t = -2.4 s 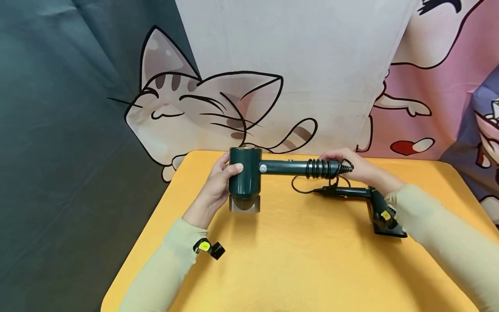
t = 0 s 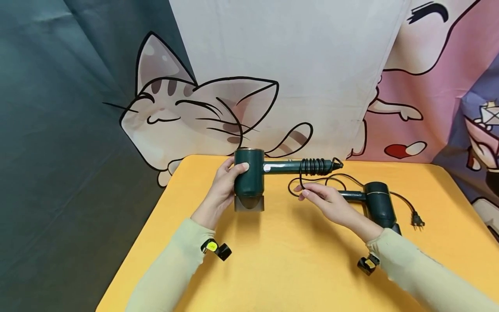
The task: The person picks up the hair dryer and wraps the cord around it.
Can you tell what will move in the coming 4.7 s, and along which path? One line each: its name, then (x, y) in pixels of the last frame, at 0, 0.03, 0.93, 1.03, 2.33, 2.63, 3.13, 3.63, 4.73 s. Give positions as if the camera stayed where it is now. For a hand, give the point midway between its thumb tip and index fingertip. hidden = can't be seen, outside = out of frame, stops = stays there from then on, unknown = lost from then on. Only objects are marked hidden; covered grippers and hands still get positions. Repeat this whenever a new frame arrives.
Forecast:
dark green hair dryer with gray nozzle: (272, 168) (272, 168) (277, 182) (278, 185) (276, 194) (276, 194) (275, 196) (273, 195) (278, 179)
left hand: (245, 161) (245, 161) (250, 169) (252, 171) (256, 175) (257, 175) (260, 173) (259, 174) (257, 146)

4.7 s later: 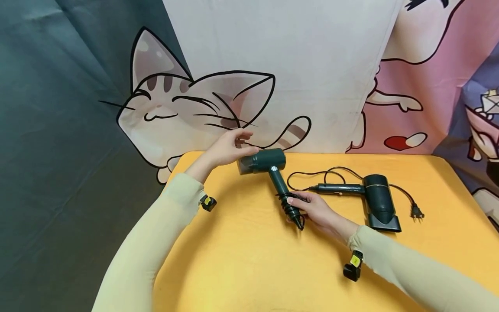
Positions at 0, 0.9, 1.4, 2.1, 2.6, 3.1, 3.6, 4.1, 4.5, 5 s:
dark green hair dryer with gray nozzle: (276, 173) (268, 168) (264, 168) stops
left hand: (254, 141) (229, 173) (230, 179) (233, 183) (234, 182) (237, 183) (247, 181) (256, 179) (261, 180) (265, 181)
right hand: (288, 197) (270, 184) (265, 187) (277, 183) (302, 177) (336, 178) (359, 184) (385, 187) (395, 187) (389, 182)

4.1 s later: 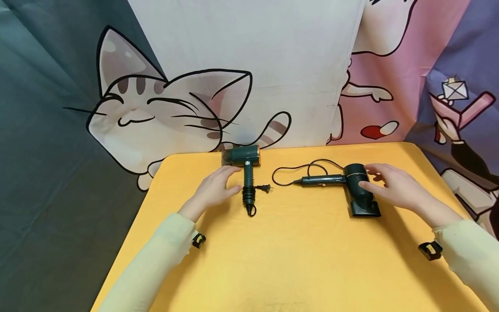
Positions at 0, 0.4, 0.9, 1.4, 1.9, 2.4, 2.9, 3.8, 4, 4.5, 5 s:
dark green hair dryer with gold band: (343, 179) (343, 179) (343, 179) (355, 182) (354, 181) (348, 164) (342, 167) (339, 174) (334, 171) (325, 164) (325, 161)
left hand: (240, 178) (246, 178) (250, 179) (252, 181) (256, 183) (277, 184) (318, 180) (319, 175) (315, 175) (304, 169) (300, 166)
right hand: (364, 175) (373, 174) (367, 170) (360, 168) (358, 167) (347, 154) (336, 150) (322, 153) (319, 152) (321, 147) (326, 154)

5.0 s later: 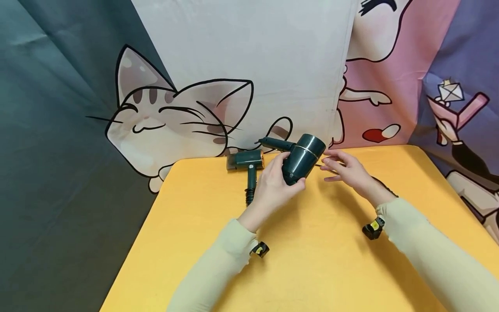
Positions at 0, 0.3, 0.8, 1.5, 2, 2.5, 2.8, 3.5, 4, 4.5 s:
dark green hair dryer with gold band: (296, 152) (297, 151) (292, 150) (288, 148) (287, 148) (283, 142) (280, 144) (277, 147) (275, 146) (268, 140)
left hand: (297, 166) (296, 165) (282, 155) (279, 155) (271, 150) (263, 150) (264, 150) (264, 152) (260, 151) (254, 147)
right hand: (324, 156) (320, 159) (311, 157) (293, 156) (300, 156) (309, 155) (311, 154) (308, 156) (308, 151) (321, 150)

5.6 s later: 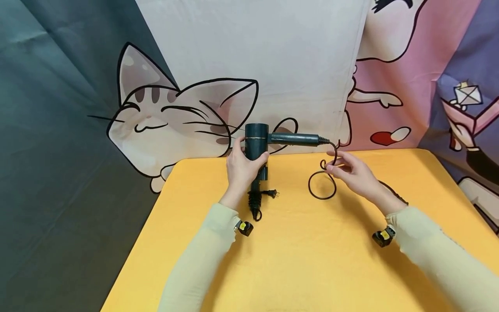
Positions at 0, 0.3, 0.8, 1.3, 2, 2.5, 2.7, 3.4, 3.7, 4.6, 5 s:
dark green hair dryer with gold band: (271, 139) (270, 137) (268, 136) (263, 134) (265, 129) (272, 135) (274, 139) (275, 145) (273, 144) (272, 139) (276, 139)
right hand: (327, 160) (324, 163) (327, 165) (328, 172) (313, 172) (327, 158) (334, 149) (317, 134) (312, 142) (306, 162) (315, 161)

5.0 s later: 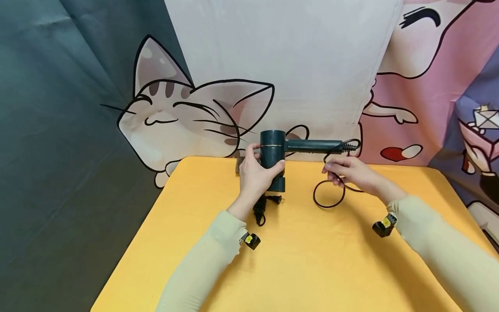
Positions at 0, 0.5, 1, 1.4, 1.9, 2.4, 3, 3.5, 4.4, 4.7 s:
dark green hair dryer with gold band: (288, 146) (288, 150) (281, 152) (279, 147) (279, 143) (278, 144) (280, 143) (281, 143) (286, 154) (278, 149)
left hand: (271, 153) (270, 154) (266, 156) (263, 152) (263, 149) (261, 149) (263, 148) (263, 150) (268, 158) (261, 154)
right hand: (325, 171) (339, 156) (326, 146) (318, 153) (314, 172) (318, 176) (311, 179) (316, 175) (332, 149) (325, 150)

